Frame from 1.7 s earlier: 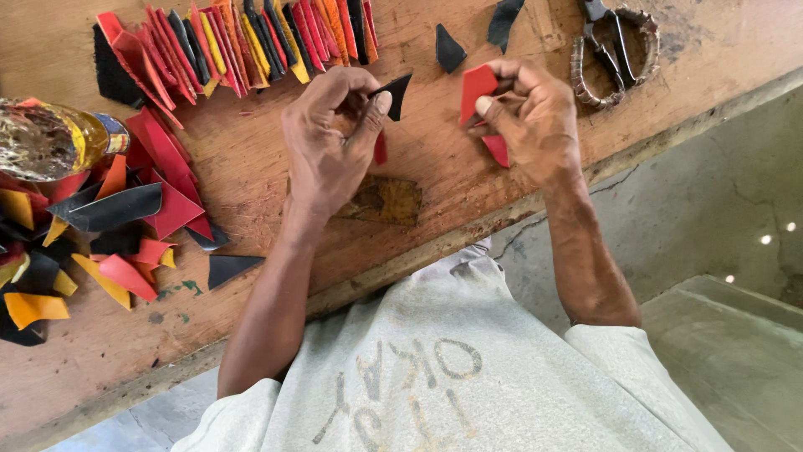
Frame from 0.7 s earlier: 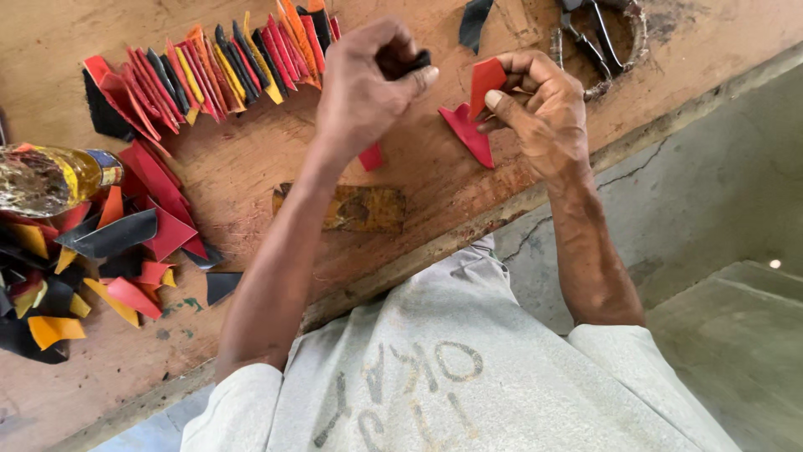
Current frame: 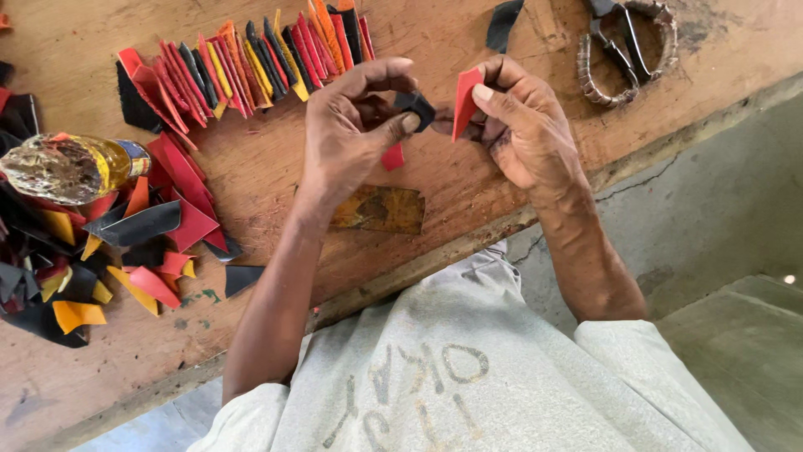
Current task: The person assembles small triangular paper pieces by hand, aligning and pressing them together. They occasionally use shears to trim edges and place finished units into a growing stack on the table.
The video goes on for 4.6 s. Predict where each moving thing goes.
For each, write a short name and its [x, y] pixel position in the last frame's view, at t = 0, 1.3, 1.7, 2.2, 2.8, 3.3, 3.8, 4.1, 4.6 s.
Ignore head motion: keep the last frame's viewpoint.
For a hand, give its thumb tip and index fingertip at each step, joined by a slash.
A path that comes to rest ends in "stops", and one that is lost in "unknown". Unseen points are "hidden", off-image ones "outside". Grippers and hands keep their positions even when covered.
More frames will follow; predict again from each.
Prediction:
red-orange four-sided piece: [465, 99] [413, 94] [407, 88] [410, 88] [415, 102] [404, 100] stops
black kite-shaped piece: [415, 108] [371, 95] [374, 97] [374, 98] [380, 104] [374, 100] [376, 98] [370, 94] [370, 95]
left hand: [417, 121]/[405, 74] [373, 116]/[355, 86] [376, 116]/[368, 80] [378, 119]/[368, 79] [381, 125]/[376, 87] [378, 121]/[372, 83] [379, 117]/[371, 79] stops
right hand: [487, 87]/[475, 81] [414, 115]/[419, 76] [410, 108]/[414, 70] [418, 106]/[418, 78] [418, 109]/[422, 71] [416, 120]/[406, 76] [412, 126]/[405, 75] stops

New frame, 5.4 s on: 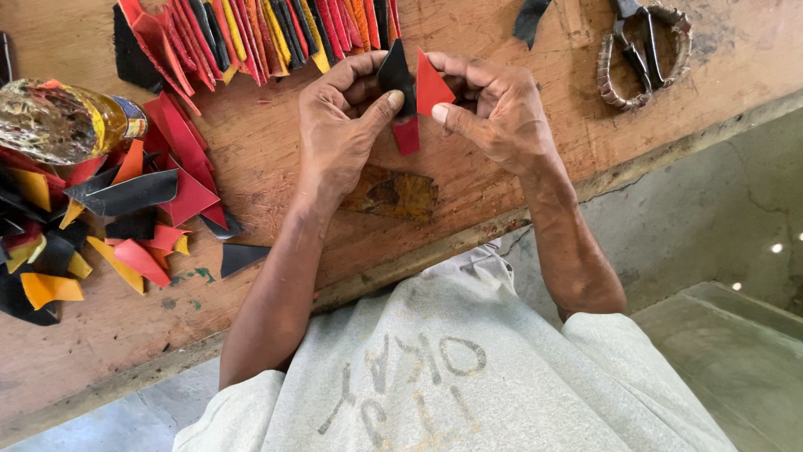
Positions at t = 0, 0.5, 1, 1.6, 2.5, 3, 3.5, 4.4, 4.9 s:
red-orange four-sided piece: [432, 87] [430, 87] [427, 90] [427, 88] [425, 84] [426, 95] [427, 91] [427, 92] [428, 104]
left hand: [403, 96]/[393, 55] [410, 110]/[393, 53] [403, 113]/[393, 61] [406, 104]/[391, 54] [405, 101]/[392, 59] [402, 106]/[396, 71] [406, 110]/[391, 76] stops
right hand: [436, 112]/[433, 56] [431, 114]/[430, 62] [429, 112]/[423, 69] [423, 109]/[425, 78] [421, 104]/[421, 81] [425, 105]/[424, 90] [426, 98]/[424, 82] [426, 101]/[426, 89] [431, 97]/[432, 91]

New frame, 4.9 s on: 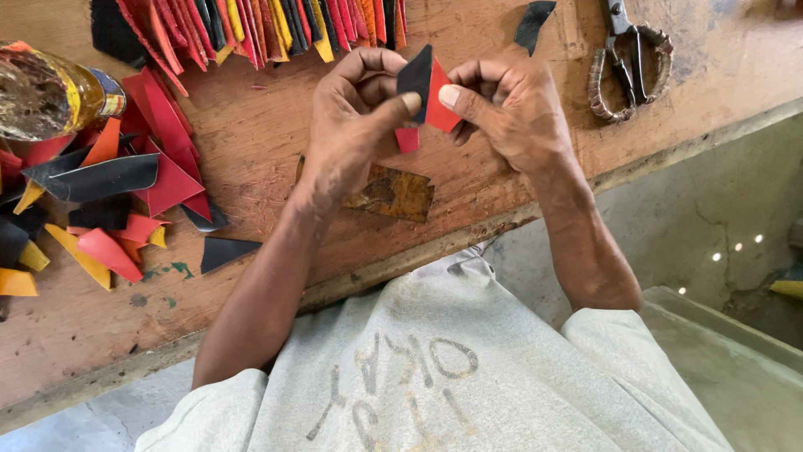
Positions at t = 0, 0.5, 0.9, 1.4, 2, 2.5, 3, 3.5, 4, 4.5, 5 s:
red-orange four-sided piece: [440, 99] [444, 101] [439, 96] [443, 105] [445, 108] [452, 113] [453, 121] [450, 126] [449, 132] [452, 139] [447, 98]
black kite-shaped piece: [415, 78] [418, 80] [410, 75] [416, 83] [417, 89] [424, 99] [423, 110] [420, 121] [420, 127] [424, 136] [423, 80]
left hand: [417, 99]/[406, 71] [421, 101]/[409, 65] [412, 92]/[405, 68] [424, 101]/[415, 74] [422, 104]/[414, 70] [426, 107]/[419, 73] [427, 111]/[419, 78] [421, 96]/[420, 77] [423, 102]/[423, 82] [425, 105]/[424, 96] [422, 95]/[420, 65]
right hand: [445, 92]/[445, 86] [445, 91]/[448, 91] [443, 89]/[441, 84] [444, 94]/[448, 93] [444, 92]/[449, 94] [448, 100]/[453, 94] [446, 101]/[449, 97] [442, 101]/[448, 94] [439, 106]/[447, 105] [440, 110]/[443, 114] [447, 111]/[446, 88]

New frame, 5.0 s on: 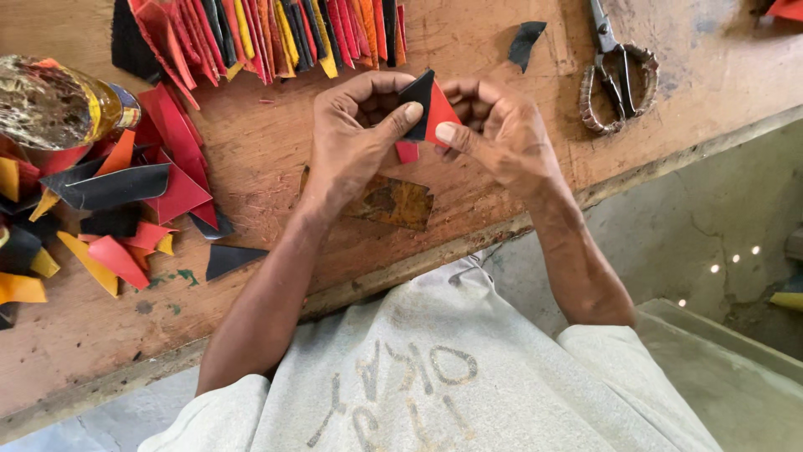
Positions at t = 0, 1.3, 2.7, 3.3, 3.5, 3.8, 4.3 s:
red-orange four-sided piece: [440, 116] [434, 117] [591, 57] [608, 52] [607, 55] [603, 61] [589, 47]
black kite-shaped piece: [418, 99] [414, 118] outside outside outside outside [576, 14]
shears with wrapped handles: [612, 63] [612, 63] [664, 106] [571, 104] [573, 104] [566, 108] [615, 75]
left hand: [417, 112]/[415, 85] [425, 118]/[424, 117] [608, 16]/outside outside outside [613, 3]/outside [567, 9]/outside
right hand: [440, 127]/[439, 106] [436, 129]/[431, 129] [622, 145]/[616, 136] [533, 158]/[536, 147] [535, 153]/[539, 157] [525, 150]/[537, 160] [600, 100]/[588, 112]

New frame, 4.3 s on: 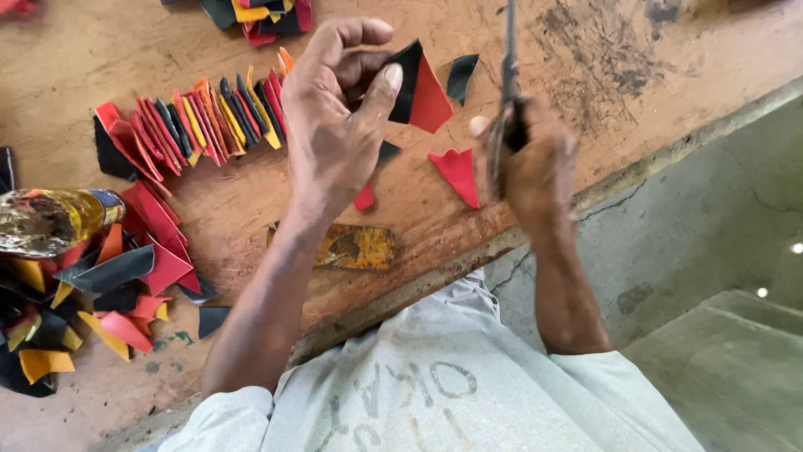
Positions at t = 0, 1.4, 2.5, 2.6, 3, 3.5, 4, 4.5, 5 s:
red-orange four-sided piece: [429, 100] [383, 185] [373, 171] [372, 171] [375, 173] [371, 151] [368, 153] [360, 155] [362, 157]
black kite-shaped piece: [405, 78] [361, 185] [349, 170] [348, 170] [357, 187] [361, 174] [358, 175] [333, 167] [335, 168]
left hand: [397, 75]/[384, 43] [365, 159]/[368, 153] [321, 151]/[346, 152] [326, 149]/[348, 150] [361, 170]/[353, 159] [342, 155]/[346, 150] [348, 162]/[330, 132] [361, 173]/[325, 127] [344, 159]/[317, 117]
right hand: [506, 124]/[500, 136] [377, 176]/[374, 167] [377, 164]/[371, 160] [377, 164]/[371, 160] [377, 161]/[374, 158] [378, 158]/[380, 142] [381, 157]/[380, 146] [374, 163]/[374, 153] [367, 165]/[366, 153]

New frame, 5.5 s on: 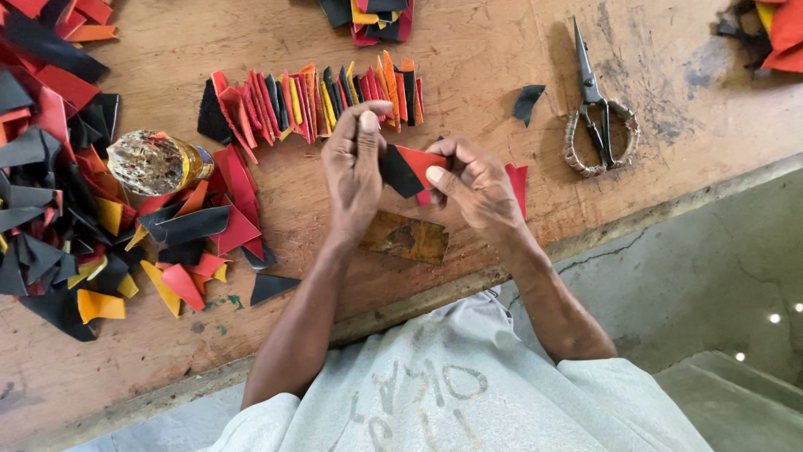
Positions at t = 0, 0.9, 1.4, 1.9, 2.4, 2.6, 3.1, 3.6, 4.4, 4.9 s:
black triangular piece: [449, 147] [449, 147] [449, 147] [449, 147] [449, 147] [449, 147] [461, 149] [468, 148] [461, 141] [465, 136]
crimson strip piece: [423, 197] [423, 197] [423, 197] [423, 197] [423, 197] [423, 197] [442, 176] [440, 166] [433, 140] [426, 132]
orange tapered piece: [401, 97] [401, 97] [422, 97] [439, 98] [440, 118] [432, 113] [417, 111] stops
small crimson wedge piece: [419, 100] [419, 100] [418, 88] [452, 81] [456, 99] [463, 96] [455, 102] stops
left hand: [369, 115]/[386, 110] [381, 113]/[382, 100] [405, 119]/[404, 82] [407, 119]/[411, 90] [437, 132]/[426, 95] [429, 136]/[418, 98] [413, 164]/[428, 143] [433, 159]/[432, 146] [427, 150]/[425, 122] [416, 142]/[409, 122]
right hand: [431, 172]/[428, 160] [456, 105]/[454, 89] [414, 99]/[423, 81] [464, 81]/[459, 73] [468, 89]/[470, 82] [476, 94]/[474, 94] [451, 157]/[453, 129] [469, 149]/[477, 130] [449, 160]/[463, 135] [452, 156]/[465, 130]

